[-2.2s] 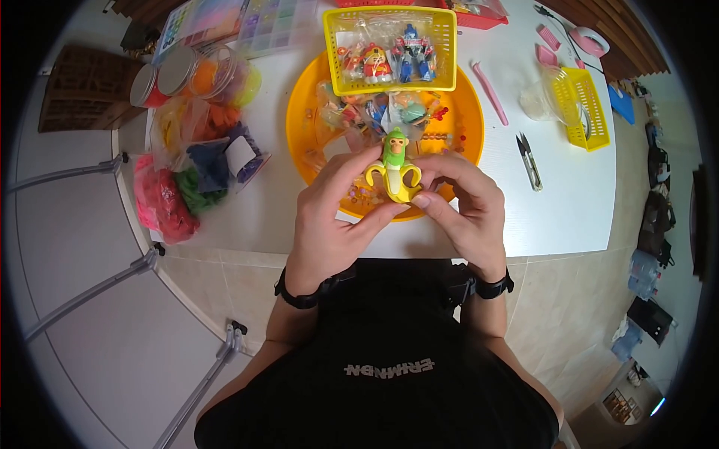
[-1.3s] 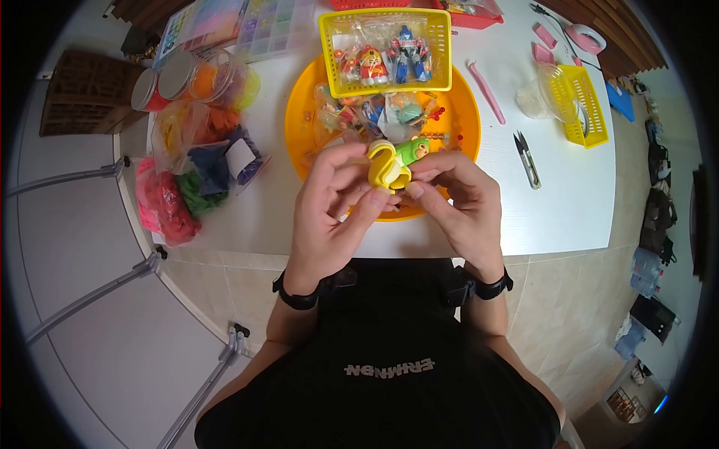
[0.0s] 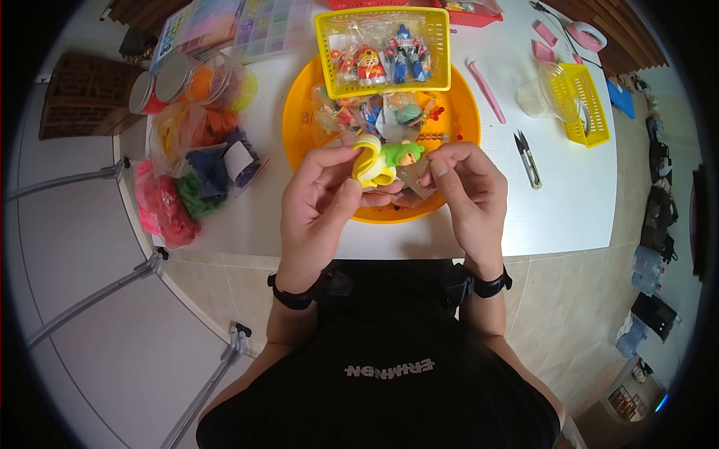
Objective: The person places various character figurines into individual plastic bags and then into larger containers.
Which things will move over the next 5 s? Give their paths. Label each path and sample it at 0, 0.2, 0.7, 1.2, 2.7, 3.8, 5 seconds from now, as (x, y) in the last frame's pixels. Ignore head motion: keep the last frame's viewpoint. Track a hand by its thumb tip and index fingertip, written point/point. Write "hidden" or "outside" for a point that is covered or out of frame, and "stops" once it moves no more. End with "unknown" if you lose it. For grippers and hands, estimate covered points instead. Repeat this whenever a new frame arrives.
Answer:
green and yellow banana figurine: (384, 161) (378, 157) (383, 158) (398, 173) (409, 184) (409, 193) (405, 171)
left hand: (354, 176)/(359, 147) (349, 173)/(355, 147) (360, 176)/(364, 148) (402, 205)/(388, 168) (407, 208)/(404, 177) (405, 221)/(399, 184) (401, 204)/(383, 160)
right hand: (435, 166)/(429, 156) (436, 166)/(428, 158) (430, 170)/(421, 147) (428, 174)/(413, 145) (423, 153)/(402, 144) (433, 163)/(397, 158) (432, 160)/(410, 137)

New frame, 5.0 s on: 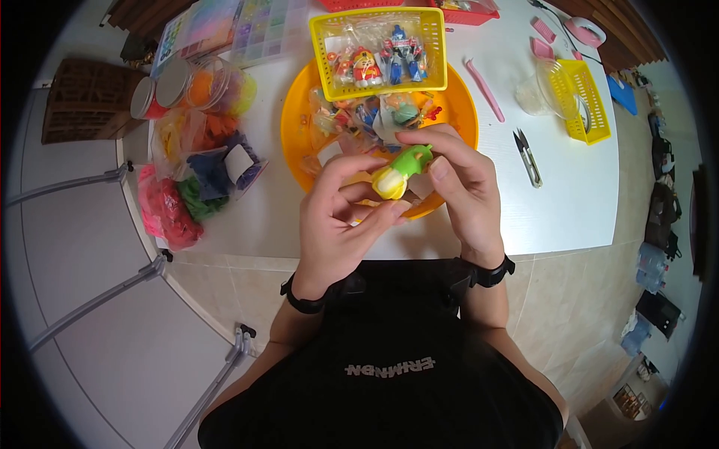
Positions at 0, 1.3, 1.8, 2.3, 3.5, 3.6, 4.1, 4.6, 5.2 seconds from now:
green and yellow banana figurine: (400, 172) (412, 179) (409, 183) (409, 186) (395, 175) (395, 174) (396, 170) (425, 147) (408, 151)
left hand: (397, 204)/(378, 162) (413, 212)/(382, 179) (402, 217)/(381, 177) (405, 218)/(380, 181) (376, 191)/(382, 152) (377, 191)/(384, 155) (375, 182)/(385, 149) (384, 187)/(373, 144) (391, 195)/(379, 134)
right hand: (426, 161)/(403, 138) (432, 159)/(411, 131) (424, 158)/(402, 134) (430, 160)/(409, 138) (418, 172)/(410, 140) (416, 173)/(408, 139) (417, 168)/(415, 138) (443, 148)/(447, 123) (421, 155)/(427, 137)

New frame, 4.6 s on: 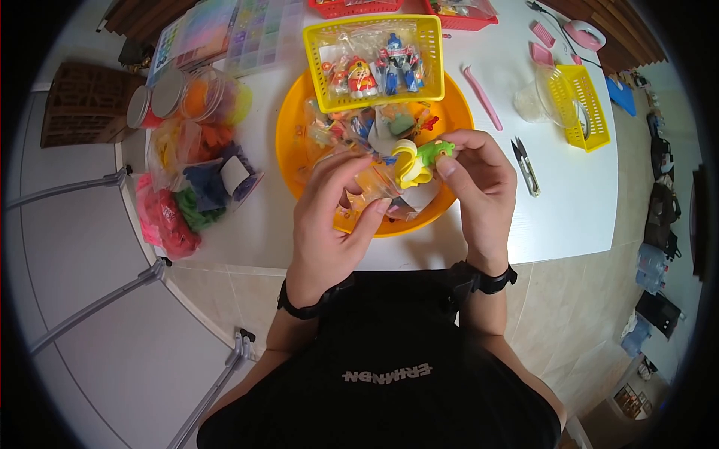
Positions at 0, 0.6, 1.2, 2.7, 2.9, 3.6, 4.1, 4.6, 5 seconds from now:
green and yellow banana figurine: (420, 162) (404, 165) (395, 178) (379, 211) (374, 213) (368, 222) (378, 223) (380, 222) (380, 216)
clear zip bag with red seal: (372, 185) (375, 193) (364, 188) (373, 213) (380, 213) (372, 214) (379, 214) (382, 216) (380, 209)
left hand: (379, 202)/(367, 159) (386, 209)/(373, 149) (390, 205)/(361, 148) (363, 199)/(365, 190) (349, 200)/(350, 190) (330, 206)/(337, 195) (352, 206)/(352, 191) (359, 208)/(360, 196) (351, 200)/(352, 191)
right hand: (439, 163)/(443, 137) (417, 169)/(423, 151) (412, 178)/(420, 160) (394, 220)/(392, 196) (395, 227)/(397, 189) (413, 208)/(419, 201) (403, 203)/(408, 192) (398, 210)/(399, 197) (401, 205)/(401, 194)

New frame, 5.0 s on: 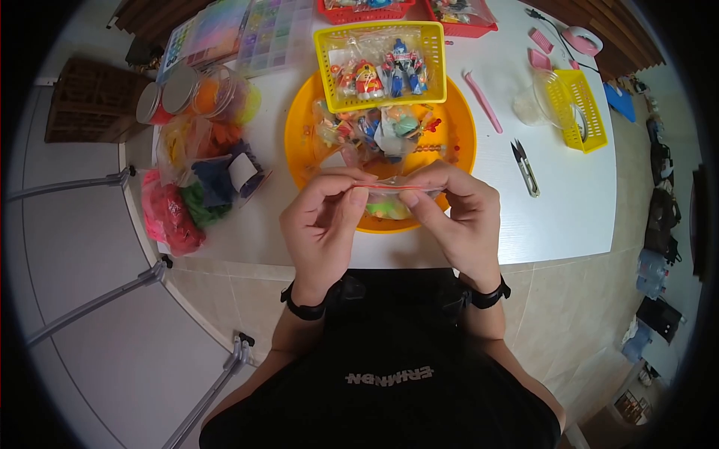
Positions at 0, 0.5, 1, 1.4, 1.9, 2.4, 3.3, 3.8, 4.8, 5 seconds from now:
green and yellow banana figurine: (386, 208) (385, 208) (387, 203) (390, 202) (392, 207) (390, 205) (383, 202) (381, 202) (335, 60) (339, 52)
clear zip bag with red seal: (386, 201) (386, 200) (388, 195) (390, 195) (390, 200) (388, 200) (384, 196) (384, 198) (350, 54) (351, 47)
left hand: (359, 192)/(360, 184) (360, 192)/(362, 182) (368, 195)/(367, 183) (375, 196)/(373, 185) (382, 199)/(380, 188) (376, 197)/(376, 184) (363, 197)/(364, 190) (364, 190)/(358, 162) (344, 84)/(333, 61) (355, 106)/(343, 66)
right hand: (406, 198)/(406, 187) (406, 194)/(407, 185) (410, 185)/(413, 181) (411, 190)/(412, 181) (403, 195)/(403, 188) (401, 197)/(403, 190) (400, 202)/(403, 183) (397, 194)/(397, 175) (360, 73)/(373, 71) (366, 70)/(375, 62)

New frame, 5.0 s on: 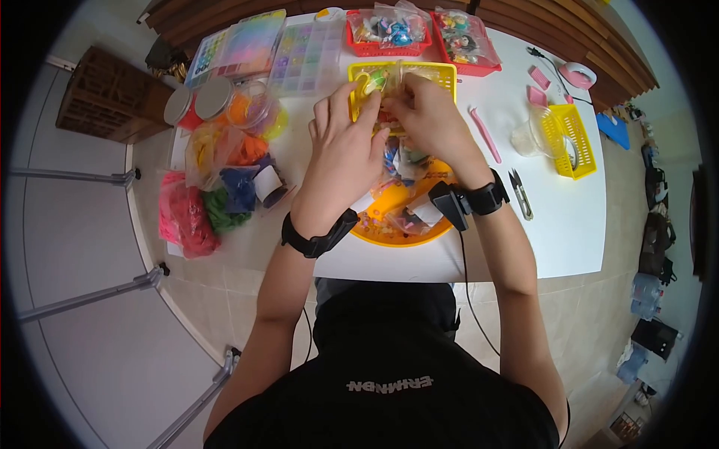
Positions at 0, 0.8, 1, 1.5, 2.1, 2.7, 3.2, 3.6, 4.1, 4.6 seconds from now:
clear plastic bag with white label: hidden hidden hidden (415, 159) (421, 176) (403, 178) (407, 186) (408, 187) (401, 197) (401, 196)
pumpkin figurine with witch hat: hidden hidden hidden hidden (415, 179) (394, 188) (392, 190) (404, 197) stops
left hand: (382, 134)/(374, 98) (383, 136)/(372, 99) (382, 135)/(374, 98) (355, 158)/(358, 149) (420, 199)/(413, 166) (398, 206)/(391, 189) (391, 204)/(384, 186) (395, 198)/(380, 180) (396, 199)/(391, 200) (375, 192)/(371, 190)
right hand: (392, 103)/(398, 97) (405, 119)/(392, 92) (404, 117)/(392, 91) (427, 178)/(422, 157) (445, 152)/(440, 149) (452, 158)/(447, 163) (441, 173)/(434, 177) (428, 191)/(418, 187) (410, 200)/(408, 194) (431, 191)/(424, 187)

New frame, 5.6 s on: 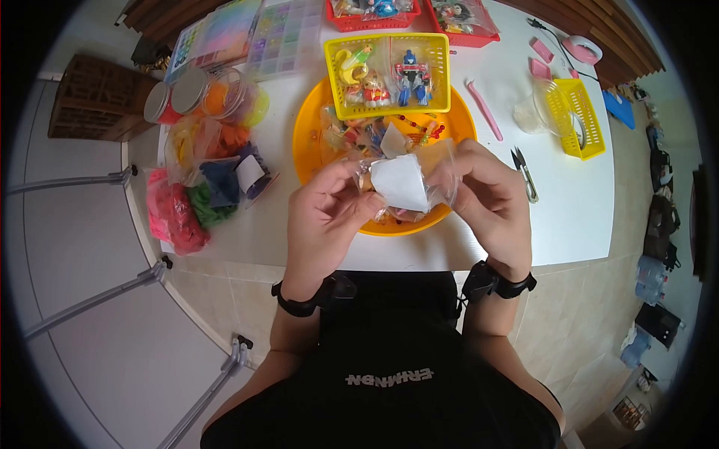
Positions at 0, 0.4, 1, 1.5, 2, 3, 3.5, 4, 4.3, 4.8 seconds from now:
clear plastic bag with white label: (407, 180) (407, 192) (400, 184) (360, 173) (362, 187) (358, 208) stops
pumpkin figurine with witch hat: (393, 180) (394, 188) (394, 181) (432, 167) (418, 178) (393, 201) (394, 208) (395, 207) stops
left hand: (381, 199)/(374, 165) (373, 194)/(370, 177) (359, 187)/(359, 172) (318, 168)/(322, 163) (356, 190)/(333, 142) (385, 232)/(375, 175) (388, 240)/(376, 188) (386, 241)/(374, 186) (390, 238)/(372, 185) (390, 238)/(374, 179)
right hand: (447, 188)/(430, 178) (421, 215)/(418, 180) (415, 198)/(413, 159) (446, 177)/(441, 144) (428, 173)/(429, 150) (401, 234)/(410, 179) (400, 240)/(408, 186) (402, 238)/(408, 185) (399, 239)/(408, 182) (399, 237)/(407, 179)

